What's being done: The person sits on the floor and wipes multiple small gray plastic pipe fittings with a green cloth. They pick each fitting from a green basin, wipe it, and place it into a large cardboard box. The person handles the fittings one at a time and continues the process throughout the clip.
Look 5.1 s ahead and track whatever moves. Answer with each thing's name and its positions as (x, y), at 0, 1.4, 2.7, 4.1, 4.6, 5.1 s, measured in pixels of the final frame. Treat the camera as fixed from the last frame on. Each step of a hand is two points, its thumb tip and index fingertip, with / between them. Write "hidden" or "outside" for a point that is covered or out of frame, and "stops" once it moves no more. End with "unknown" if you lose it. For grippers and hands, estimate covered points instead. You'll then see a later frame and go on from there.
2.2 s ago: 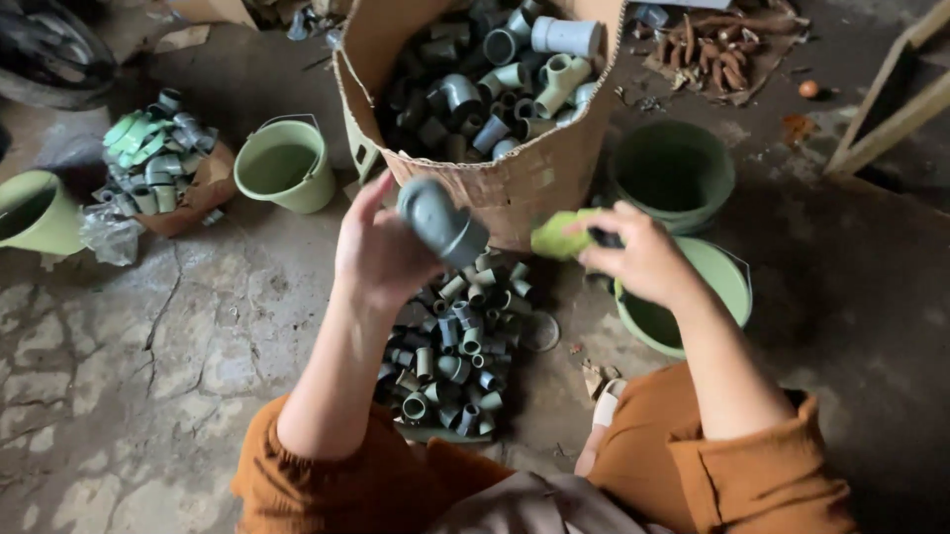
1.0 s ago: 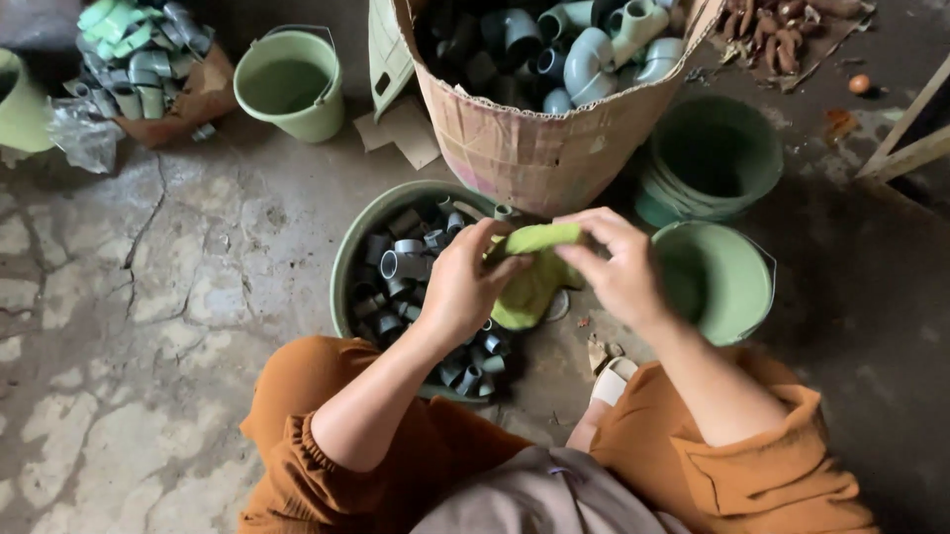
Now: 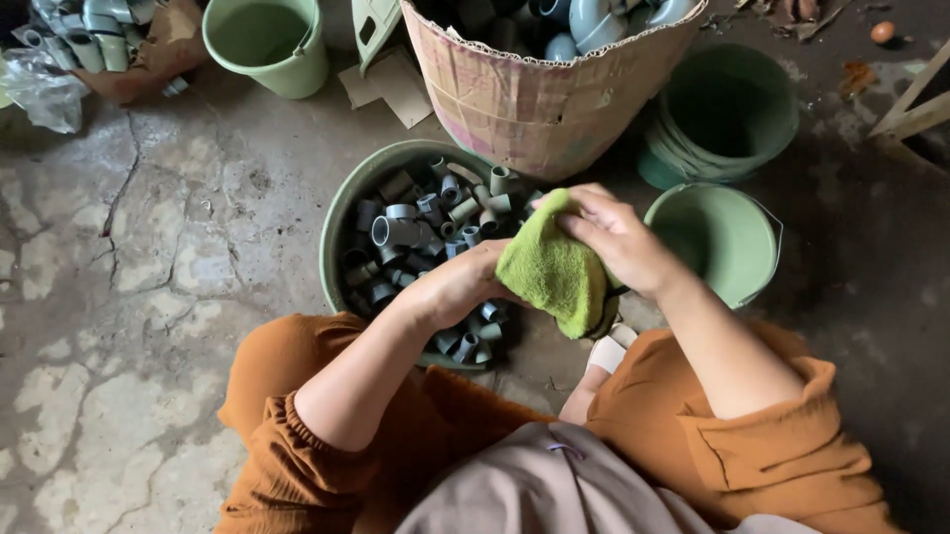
green cloth: (555, 270) (654, 171) (568, 133) (598, 200) (570, 257) (564, 180)
gray-green tee pipe fitting: hidden hidden (558, 217) (565, 176) (522, 151) (511, 154)
left hand: (537, 261)/(558, 258) (490, 266)/(465, 272) (545, 194)/(570, 203) (565, 211)/(535, 176) (513, 190)/(497, 156) (484, 142)/(525, 154)
right hand: (559, 217)/(546, 204) (656, 174)/(652, 157) (580, 190)/(560, 151) (592, 195)/(600, 159) (548, 239)/(530, 220) (551, 223)/(525, 205)

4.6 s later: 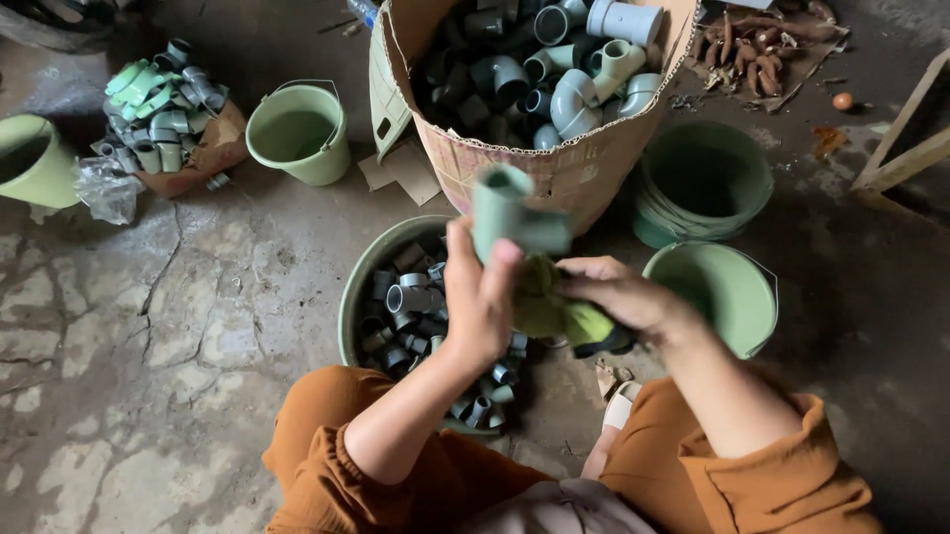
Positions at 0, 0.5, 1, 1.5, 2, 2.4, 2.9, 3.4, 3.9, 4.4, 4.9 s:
green cloth: (564, 309) (549, 241) (573, 263) (566, 267) (573, 255) (567, 260) (536, 317) (561, 237) (576, 231) (617, 239) (488, 378)
gray-green tee pipe fitting: (512, 220) (506, 223) (536, 238) (537, 217) (520, 218) (528, 237) (483, 235) (533, 232) (532, 261) (531, 286) (480, 242)
left hand: (506, 251)/(492, 224) (482, 214)/(519, 222) (540, 269)/(515, 231) (511, 241)/(505, 215) (516, 242)/(505, 221) (503, 246)/(510, 250) (421, 222)/(453, 232) (512, 258)/(516, 265) (533, 272)/(528, 279) (510, 257)/(534, 275) (464, 233)/(467, 253)
right hand: (543, 293)/(527, 278) (542, 278)/(517, 263) (555, 272)/(537, 246) (540, 272)/(571, 225) (560, 256)/(579, 213) (560, 257)/(571, 204) (538, 307)/(519, 290) (546, 275)/(534, 230) (564, 270)/(543, 237) (643, 229)/(653, 162) (526, 399)/(493, 386)

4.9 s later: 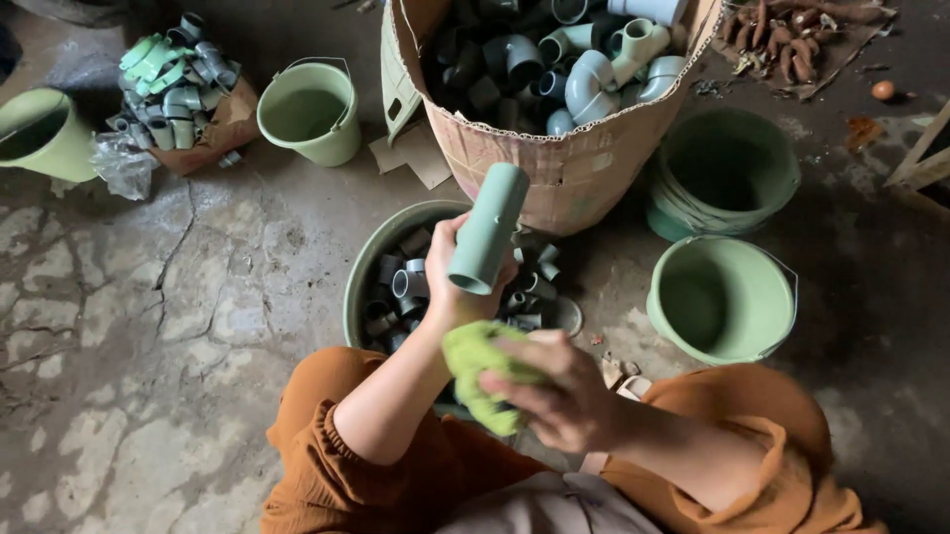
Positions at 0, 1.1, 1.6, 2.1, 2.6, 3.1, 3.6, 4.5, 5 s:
green cloth: (487, 371) (531, 264) (573, 235) (588, 301) (593, 261) (605, 250) (587, 233) (625, 224) (542, 257)
gray-green tee pipe fitting: (487, 228) (524, 208) (535, 231) (546, 328) (549, 229) (591, 308) (568, 289) outside outside
left hand: (470, 219)/(472, 240) (479, 214)/(478, 227) (474, 206)/(501, 193) (537, 258)/(540, 282) (528, 254)/(512, 210) (570, 321)/(575, 284) (569, 307)/(554, 261) (569, 192)/(560, 178) (532, 245)/(520, 237)
right hand: (526, 394)/(491, 380) (537, 303)/(514, 287) (590, 263)/(584, 195) (578, 342)/(552, 266) (583, 277)/(596, 241) (594, 265)/(590, 221) (591, 275)/(565, 217) (662, 192)/(621, 163) (597, 203)/(557, 207)

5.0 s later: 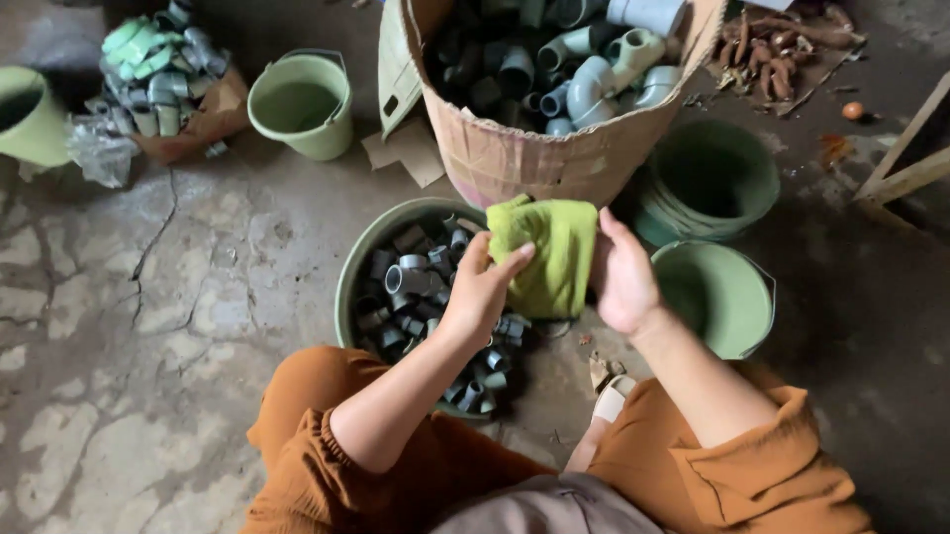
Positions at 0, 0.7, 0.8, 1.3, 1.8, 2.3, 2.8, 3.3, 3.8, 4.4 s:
green cloth: (543, 257) (556, 258) (568, 254) (626, 228) (621, 219) (577, 232) (563, 248) (571, 258) (557, 264) (563, 264)
gray-green straight pipe coupling: hidden hidden hidden hidden (527, 259) (556, 252) (494, 196) (548, 229) (541, 231) (545, 243)
left hand: (535, 244)/(522, 236) (521, 246)/(502, 234) (499, 238)/(497, 245) (432, 336)/(430, 335) (521, 264)/(524, 257) (565, 252)/(559, 224) (473, 205)/(483, 182) (546, 257)/(535, 222) (546, 253)/(524, 218) (545, 247)/(531, 229)
right hand: (600, 205)/(558, 209) (564, 247)/(538, 244) (565, 249)/(548, 248) (621, 219)/(609, 207) (626, 202)/(630, 194) (585, 238)/(579, 196) (576, 261)/(558, 243) (596, 243)/(578, 215) (560, 239)/(552, 207) (566, 237)/(549, 246)

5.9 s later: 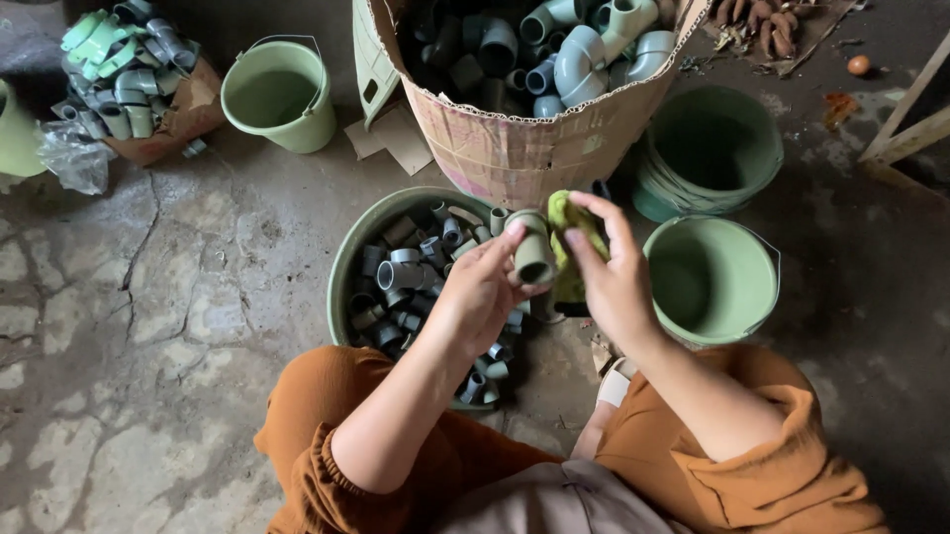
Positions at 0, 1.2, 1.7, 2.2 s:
green cloth: (573, 245) (632, 220) (735, 156) (785, 172)
gray-green straight pipe coupling: (530, 248) (524, 244) (588, 85) hidden
left hand: (521, 219)/(539, 235) (547, 259)/(530, 225) (594, 83)/(590, 92) (675, 284)/(677, 284)
right hand: (569, 229)/(575, 194) (642, 186)/(633, 169) (770, 128)/(768, 110) (828, 134)/(823, 124)

